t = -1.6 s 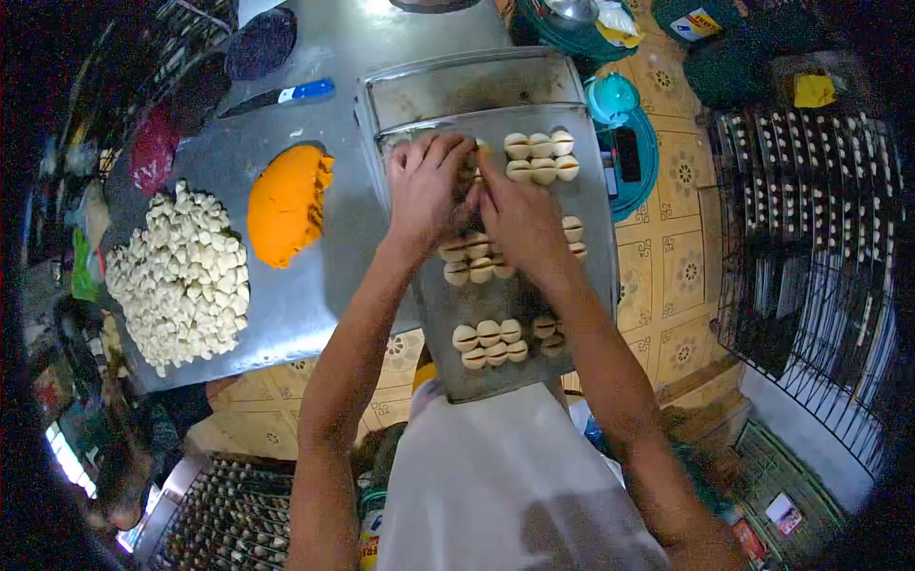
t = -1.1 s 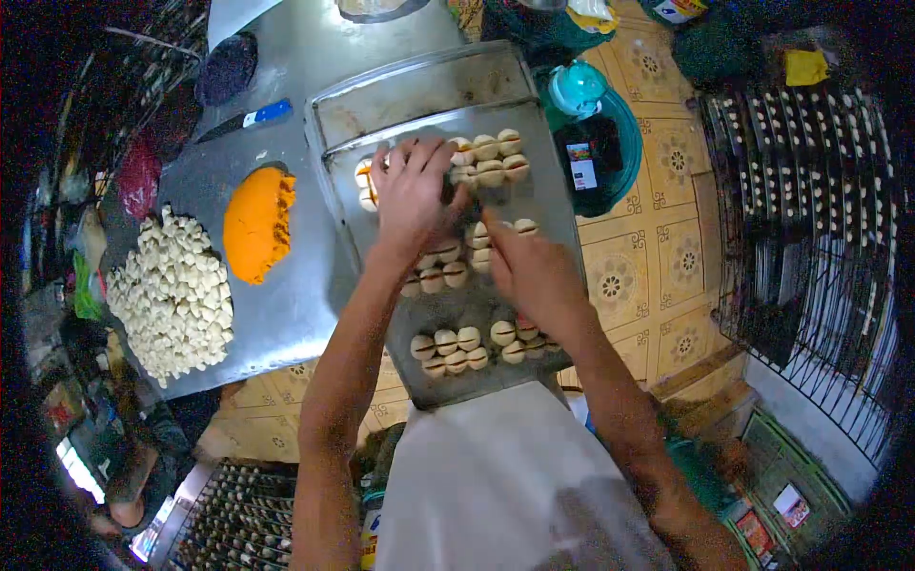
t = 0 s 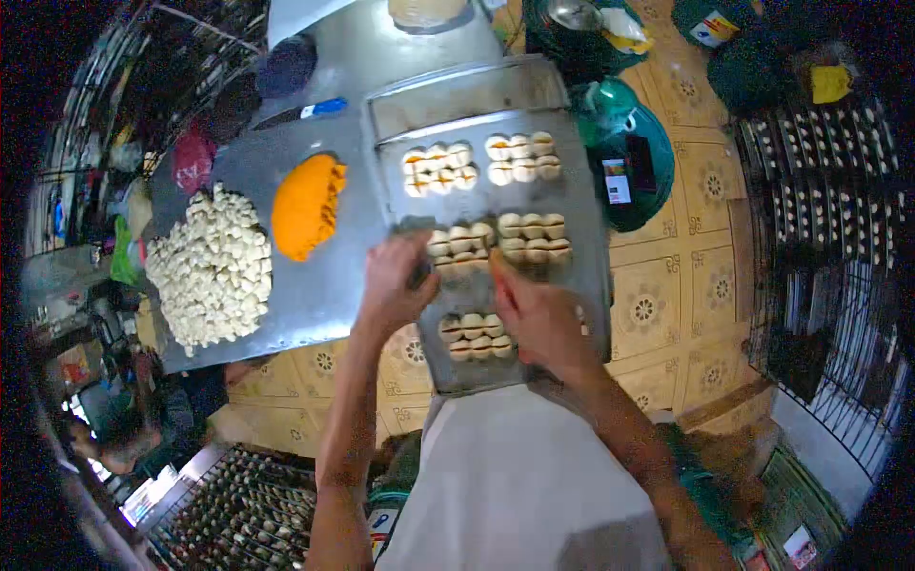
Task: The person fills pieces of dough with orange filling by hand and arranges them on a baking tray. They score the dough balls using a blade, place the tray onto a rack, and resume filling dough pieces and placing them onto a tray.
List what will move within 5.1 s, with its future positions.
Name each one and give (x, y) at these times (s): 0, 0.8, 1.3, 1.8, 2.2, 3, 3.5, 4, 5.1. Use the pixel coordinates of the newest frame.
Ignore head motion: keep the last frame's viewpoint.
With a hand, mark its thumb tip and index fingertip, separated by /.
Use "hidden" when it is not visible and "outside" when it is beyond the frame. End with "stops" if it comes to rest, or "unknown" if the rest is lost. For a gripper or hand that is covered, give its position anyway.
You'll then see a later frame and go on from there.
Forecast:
red-handled blade: (495, 258) (458, 256) (506, 289) hidden hidden (510, 383) (472, 394) (451, 361) (542, 364)
left hand: (424, 270)/(417, 231) (452, 276)/(444, 236) (483, 275)/(477, 232) (526, 264)/(527, 223) (543, 265)/(540, 240) (463, 383)/(447, 344) (441, 379)/(434, 350) (445, 372)/(436, 341) (513, 371)/(508, 342)
right hand: (501, 287)/(500, 244) (461, 290)/(461, 253) (512, 328)/(512, 287) (540, 268)/(543, 231) (564, 269)/(559, 241) (493, 370)/(506, 337) (469, 399)/(479, 365) (458, 379)/(455, 347) (537, 383)/(536, 347)

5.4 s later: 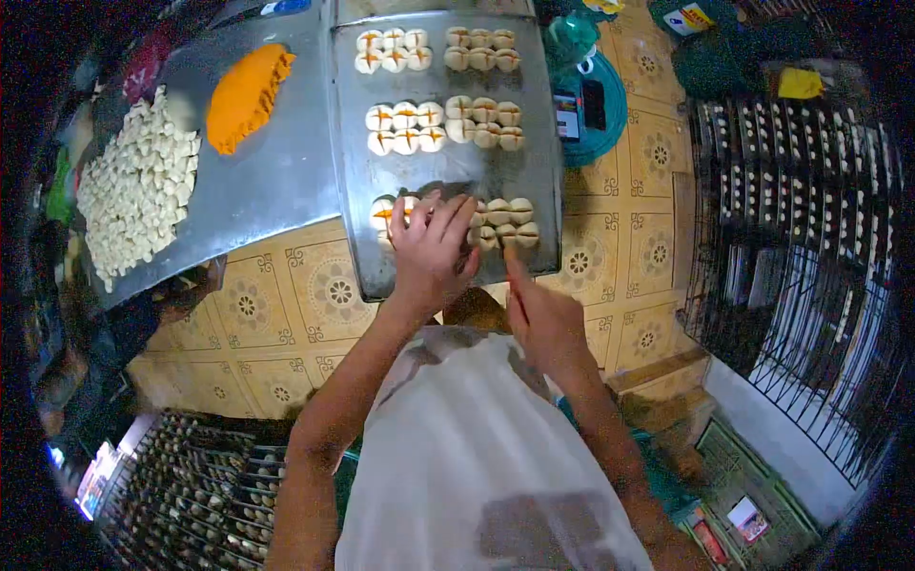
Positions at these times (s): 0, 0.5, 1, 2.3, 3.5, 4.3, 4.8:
metal baking tray with scored dough balls: (445, 150) (445, 150) (447, 138) (526, 227) (373, 152) (670, 209) hidden
red-handled blade: (510, 260) (534, 228) (571, 272) (534, 397) (262, 273) (401, 278) (407, 230)
left hand: (476, 249)/(473, 204) (517, 247)/(518, 209) (501, 311)/(502, 295) (415, 427)/(447, 360) (249, 162)/(283, 161) (535, 173)/(556, 182) (253, 123)/(250, 127)
right hand: (509, 294)/(508, 250) (542, 268)/(544, 227) (579, 256)/(571, 244) (543, 391)/(542, 392) (270, 278)/(273, 278) (394, 266)/(396, 270) (403, 205)/(401, 206)

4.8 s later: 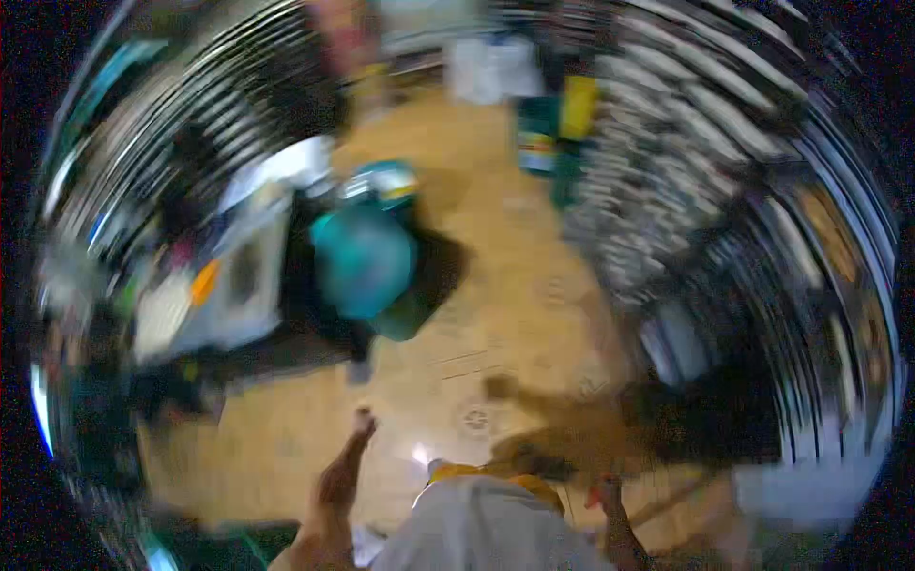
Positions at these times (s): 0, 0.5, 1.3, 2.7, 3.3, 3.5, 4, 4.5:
red-handled blade: (598, 491) (382, 431) (155, 357) (167, 248) stops
small white dough ball: hidden hidden hidden (97, 274) (115, 293) (123, 293) (129, 282) (119, 276)
left hand: (376, 410)/(374, 414) (276, 505)/(279, 500) (179, 455)/(183, 456) (98, 276)/(98, 272) (114, 294)/(120, 297) (122, 292)/(127, 297) (129, 282)/(134, 286) (119, 279)/(124, 279)
right hand: (595, 471)/(587, 473) (327, 423)/(332, 425) (143, 351)/(145, 353) (141, 271)/(143, 264) (144, 263)/(145, 256) (146, 265)/(147, 258) (133, 281)/(136, 283) (119, 277)/(123, 274)

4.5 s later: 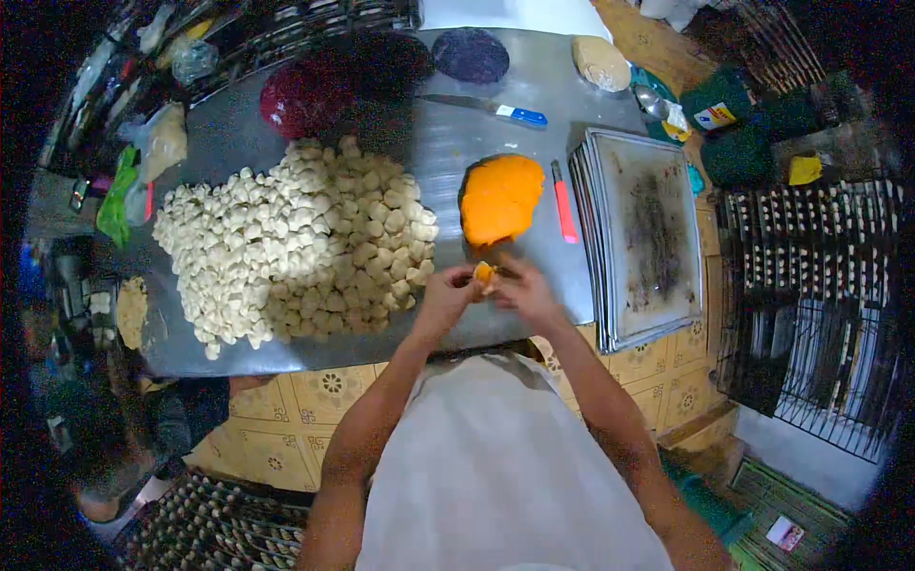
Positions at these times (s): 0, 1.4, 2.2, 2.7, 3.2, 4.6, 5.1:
small white dough ball: (483, 277) (520, 283) (612, 201) (627, 170) stops
small white dough ball: hidden hidden hidden hidden (430, 272) (505, 274) (515, 282)
left hand: (480, 281)/(483, 273) (513, 302)/(521, 273) (565, 231)/(559, 223) (402, 262)/(385, 250) (434, 278)/(428, 262) (504, 281)/(505, 276) (514, 283)/(515, 282)
right hand: (495, 282)/(493, 270) (519, 285)/(516, 283) (609, 204)/(608, 194) (618, 197)/(621, 193) (529, 236)/(528, 225) (510, 278)/(504, 265) (519, 282)/(521, 279)

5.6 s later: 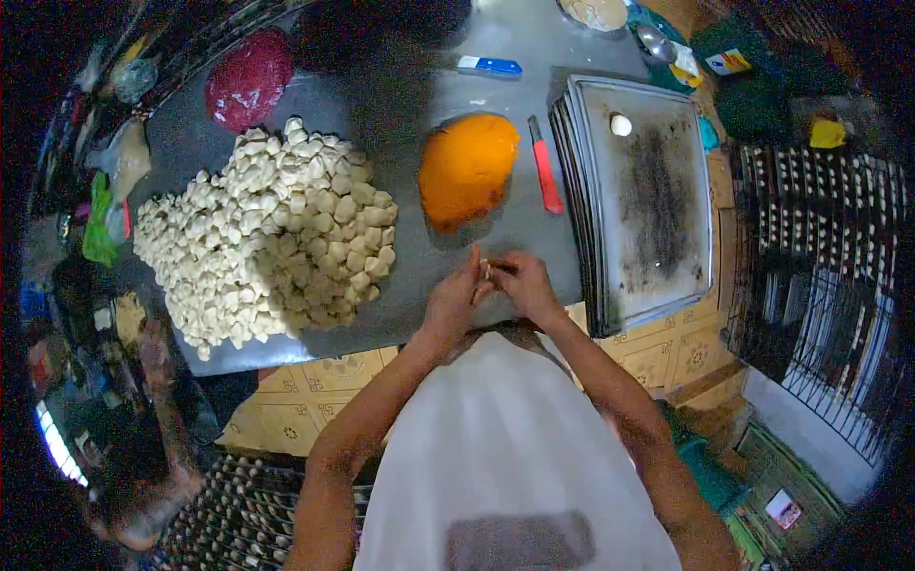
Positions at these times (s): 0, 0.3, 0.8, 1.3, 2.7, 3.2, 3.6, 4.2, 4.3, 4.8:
small white dough ball: (485, 268) (490, 266) (634, 146) (626, 147) stops
small white dough ball: hidden hidden hidden hidden (477, 257) (475, 259) (490, 265) (490, 259) (491, 264) (652, 135)
left hand: (484, 284)/(481, 243) (486, 262)/(471, 227) (510, 233)/(502, 222) (380, 219)/(375, 205) (469, 260)/(478, 255) (472, 265)/(477, 256) (483, 268)/(485, 257) (483, 268)/(476, 237) (485, 264)/(472, 235) (517, 228)/(512, 215)
right hand: (489, 270)/(489, 267) (507, 255)/(505, 246) (637, 141)/(644, 137) (558, 226)/(561, 209) (486, 261)/(484, 242) (478, 266)/(477, 247) (495, 267)/(493, 260) (499, 254)/(500, 245) (506, 257)/(508, 242) (653, 136)/(655, 130)

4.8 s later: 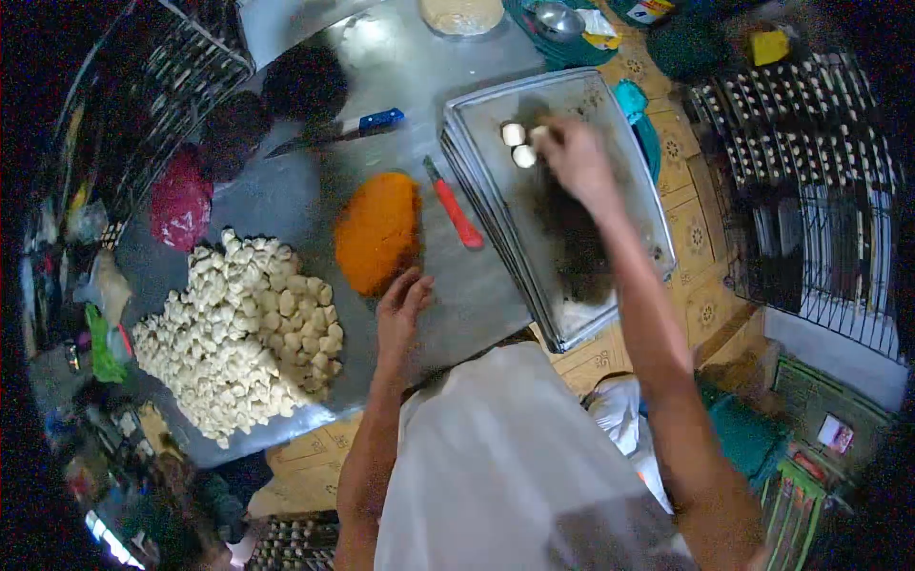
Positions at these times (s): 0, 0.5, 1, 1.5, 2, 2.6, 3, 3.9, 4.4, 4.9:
small white dough ball: hidden hidden (328, 325) (399, 321) (397, 318) (394, 319) (417, 321) (456, 280) (536, 148) (524, 158)
left hand: (425, 284)/(423, 269) (309, 297)/(303, 278) (335, 327)/(325, 310) (402, 322)/(401, 312) (398, 319)/(405, 307) (404, 321)/(407, 311) (417, 321)/(414, 309) (434, 288)/(436, 274) (389, 298)/(386, 287) (305, 292)/(302, 284)
right hand: (539, 138)/(542, 128) (495, 214)/(496, 201) (415, 267)/(407, 252) (424, 272)/(421, 267) (413, 310)/(410, 296) (407, 315)/(400, 303) (428, 316)/(430, 310) (463, 276)/(461, 268) (536, 144)/(539, 138) (434, 277)/(434, 271)

